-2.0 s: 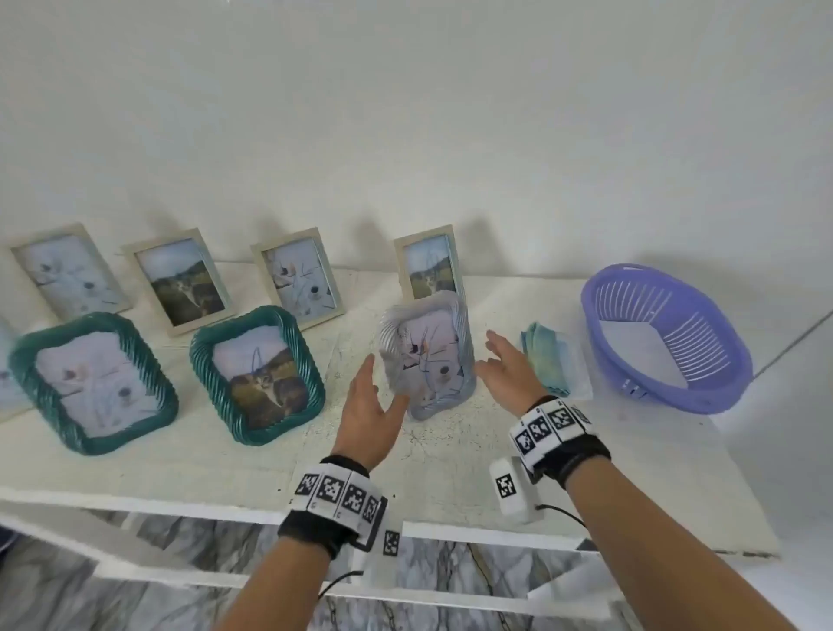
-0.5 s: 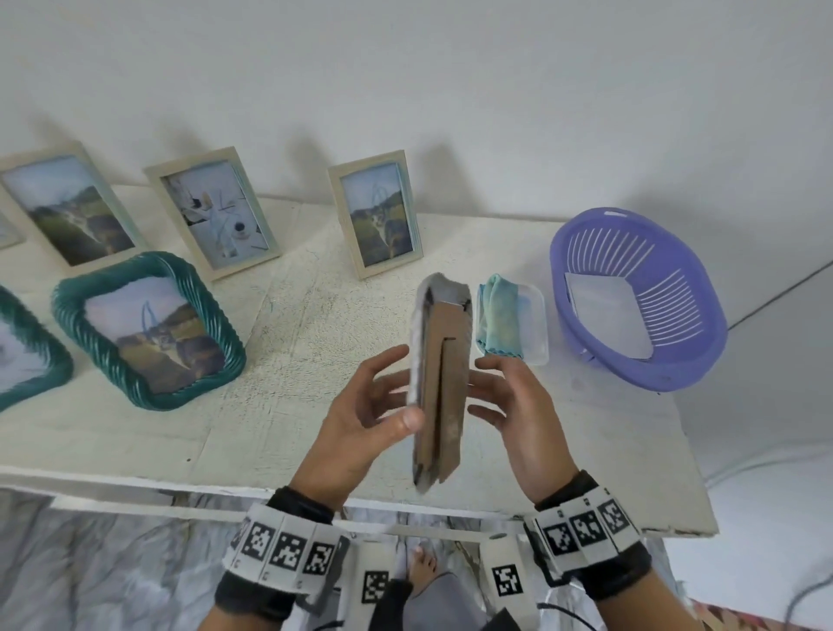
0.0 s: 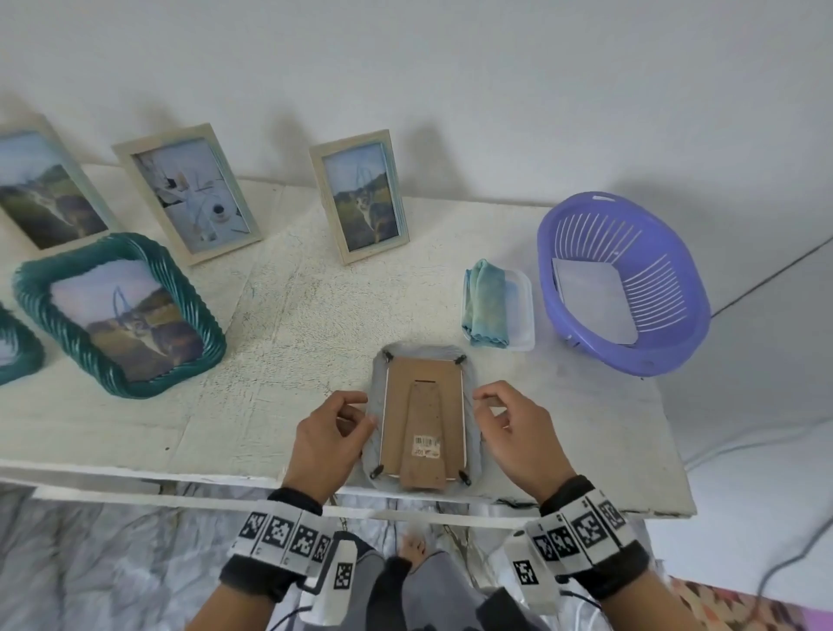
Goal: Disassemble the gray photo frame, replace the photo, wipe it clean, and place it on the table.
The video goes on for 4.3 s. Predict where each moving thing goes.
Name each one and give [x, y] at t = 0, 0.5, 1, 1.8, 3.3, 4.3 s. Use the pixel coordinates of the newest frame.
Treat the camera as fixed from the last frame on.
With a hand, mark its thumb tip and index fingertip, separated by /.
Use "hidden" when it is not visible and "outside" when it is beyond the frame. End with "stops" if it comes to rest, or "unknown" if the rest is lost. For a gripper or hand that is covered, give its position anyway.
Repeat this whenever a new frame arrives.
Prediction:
brown cardboard frame backing: [423, 420] [426, 429] [425, 430] [425, 429] [424, 424] [536, 420]
left hand: [374, 415]/[367, 399] [413, 410]/[374, 372] [412, 408]/[395, 359] [412, 445]/[369, 368] [377, 460]/[384, 408] [376, 460]/[382, 411]
right hand: [477, 404]/[472, 402] [464, 401]/[456, 371] [444, 424]/[444, 380] [466, 459]/[441, 439] [398, 471]/[429, 451] [557, 451]/[546, 415]

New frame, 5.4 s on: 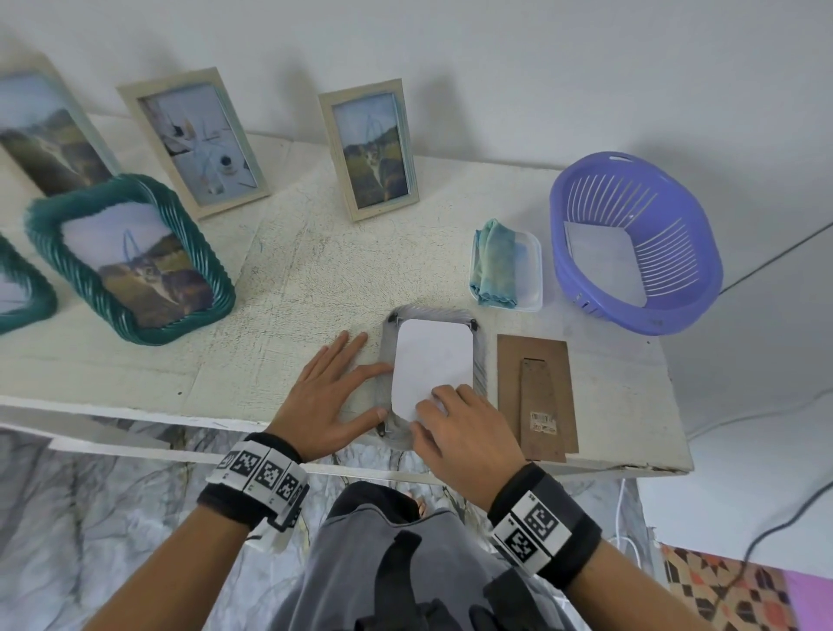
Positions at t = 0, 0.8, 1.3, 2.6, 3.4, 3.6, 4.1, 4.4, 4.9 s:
still-life photo print: [432, 368] [544, 368] [605, 365] [597, 339] stops
cat landscape photo print: [604, 264] [604, 264] [604, 264] [604, 264] [601, 267] [612, 243] [613, 202] [520, 247] [450, 372]
left hand: [384, 409]/[390, 364] [398, 413]/[395, 364] [538, 310]/[548, 274] [581, 299]/[568, 278] [578, 300]/[569, 277] [582, 294]/[578, 267] [564, 205]/[563, 208] [475, 258]/[479, 255] [380, 373]/[383, 338]
right hand: [420, 423]/[433, 429] [601, 402]/[578, 381] [626, 425]/[616, 397] [760, 249]/[758, 244] [593, 244]/[591, 204] [612, 195]/[598, 177] [649, 143]/[634, 114] [564, 259]/[560, 253] [486, 376]/[482, 370]

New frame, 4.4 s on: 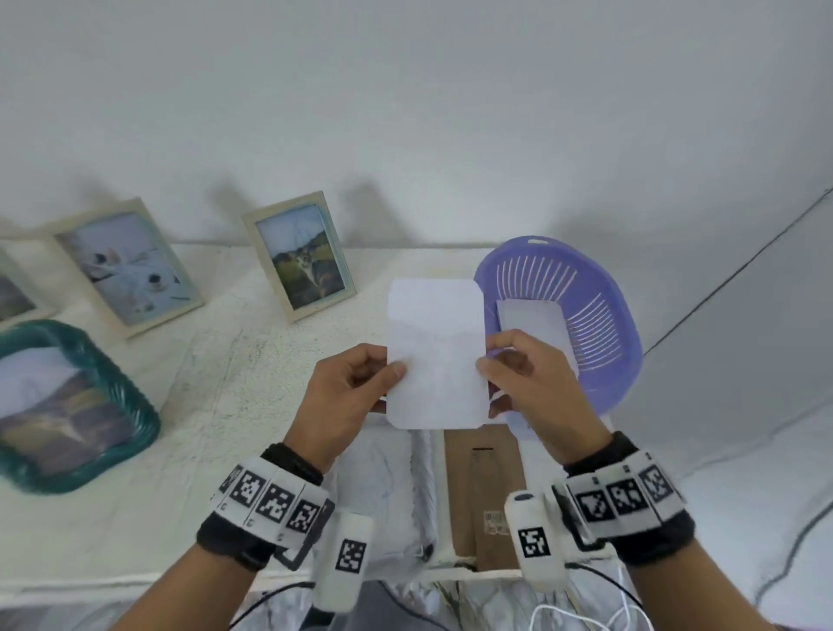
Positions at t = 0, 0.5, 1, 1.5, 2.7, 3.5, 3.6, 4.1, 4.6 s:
brown cardboard frame backing: [485, 492] [485, 492] [485, 492] [483, 485] [375, 490] stops
cat landscape photo print: [437, 353] [392, 481] [372, 486] [372, 487] hidden hidden hidden hidden hidden
left hand: [396, 366]/[402, 360] [316, 494]/[321, 449] [324, 502]/[326, 459] [317, 505]/[324, 461] [308, 507]/[327, 469] [308, 508]/[328, 469] [309, 509]/[329, 463] [355, 535]/[363, 487] [354, 538]/[363, 488]
right hand: [483, 358]/[479, 351] [430, 481]/[426, 474] [407, 483]/[407, 463] [455, 481]/[492, 464] [348, 492]/[394, 467] [346, 500]/[389, 463] [358, 492]/[391, 473] [443, 560]/[425, 552] [420, 567]/[432, 565]

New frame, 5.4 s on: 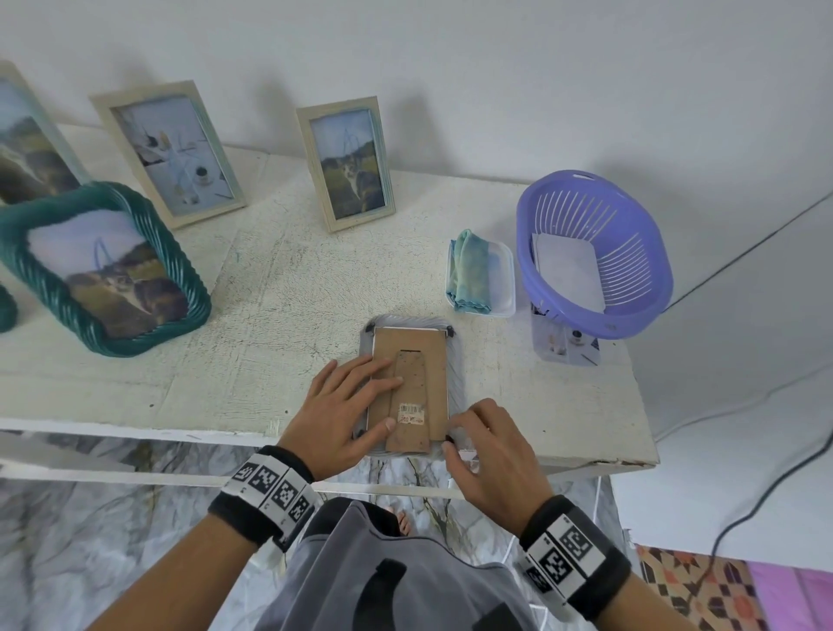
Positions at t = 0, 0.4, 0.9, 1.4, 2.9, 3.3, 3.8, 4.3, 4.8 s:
gray photo frame: [410, 386] [408, 385] [408, 387] [409, 385] [407, 388] [406, 387] [405, 387] [412, 353] [411, 378]
left hand: [390, 419]/[398, 382] [358, 420]/[360, 406] [360, 453]/[366, 431] [366, 424]/[367, 407] [385, 353]/[366, 333] [382, 341]/[371, 325] [371, 349]/[360, 335] [361, 296]/[388, 290] [363, 384]/[361, 340]
right hand: [447, 446]/[452, 435] [426, 466]/[421, 430] [424, 464]/[418, 429] [423, 461]/[415, 429] [431, 381]/[424, 345] [432, 381]/[423, 343] [434, 380]/[427, 345] [411, 335]/[402, 324] [454, 355]/[457, 364]

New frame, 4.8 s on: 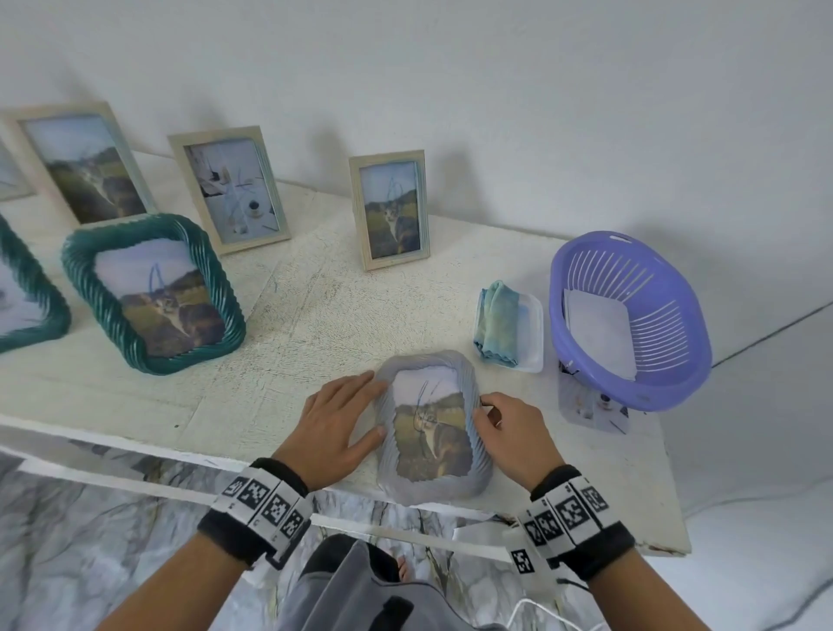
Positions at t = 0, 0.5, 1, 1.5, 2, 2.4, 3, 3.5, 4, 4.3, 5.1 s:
teal cleaning cloth: [497, 324] [487, 318] [484, 313] [423, 377] [418, 391] [415, 406] [415, 401] [414, 425] [424, 464] [430, 452] [440, 424]
right hand: [477, 408]/[478, 417] [481, 300]/[504, 295] [489, 306]/[498, 294] [432, 396]/[422, 371] [435, 408]/[411, 385] [423, 421]/[409, 401] [429, 404]/[404, 387] [429, 441]/[405, 421] [443, 479]/[419, 468] [449, 467]/[425, 453] [456, 432]/[440, 416]

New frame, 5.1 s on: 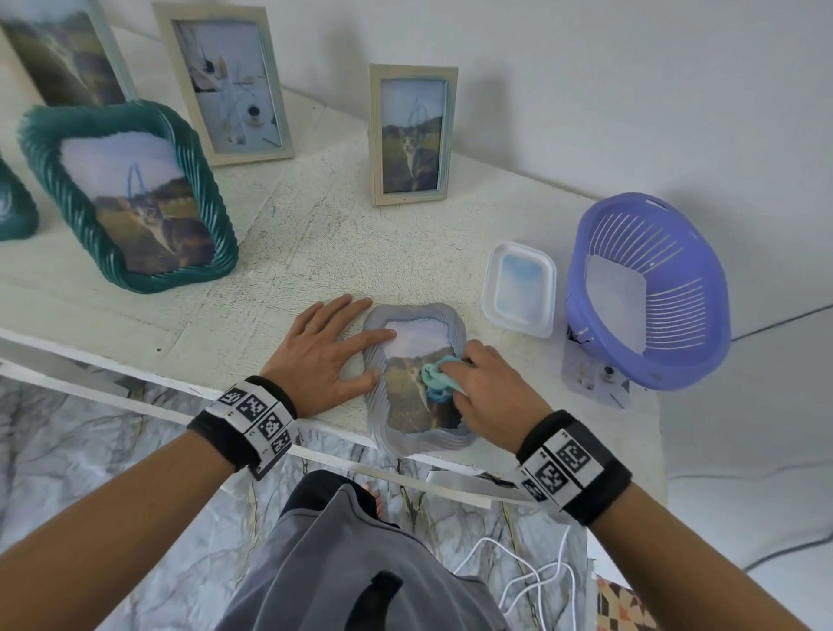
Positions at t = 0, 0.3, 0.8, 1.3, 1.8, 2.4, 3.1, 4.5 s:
gray photo frame: [419, 379] [419, 379] [421, 378] [422, 379] [420, 380] [420, 380] [416, 378] [453, 328]
cat landscape photo print: [419, 376] [419, 376] [421, 378] [422, 379] [420, 377] [421, 378] [416, 375] [450, 329]
teal cleaning cloth: [440, 379] [441, 376] [433, 364] [426, 347] [473, 319] [521, 269] [552, 284] [552, 284]
left hand: [378, 370]/[391, 329] [378, 369]/[390, 330] [378, 369]/[390, 329] [380, 368]/[391, 327] [377, 368]/[391, 327] [376, 370]/[392, 328] [404, 377]/[378, 336] [395, 275]/[388, 267]
right hand: [455, 388]/[440, 370] [456, 380]/[432, 364] [444, 362]/[421, 356] [437, 353]/[411, 337] [472, 331]/[456, 311] [485, 295]/[520, 265] [462, 371]/[465, 349] [530, 278]/[475, 294]

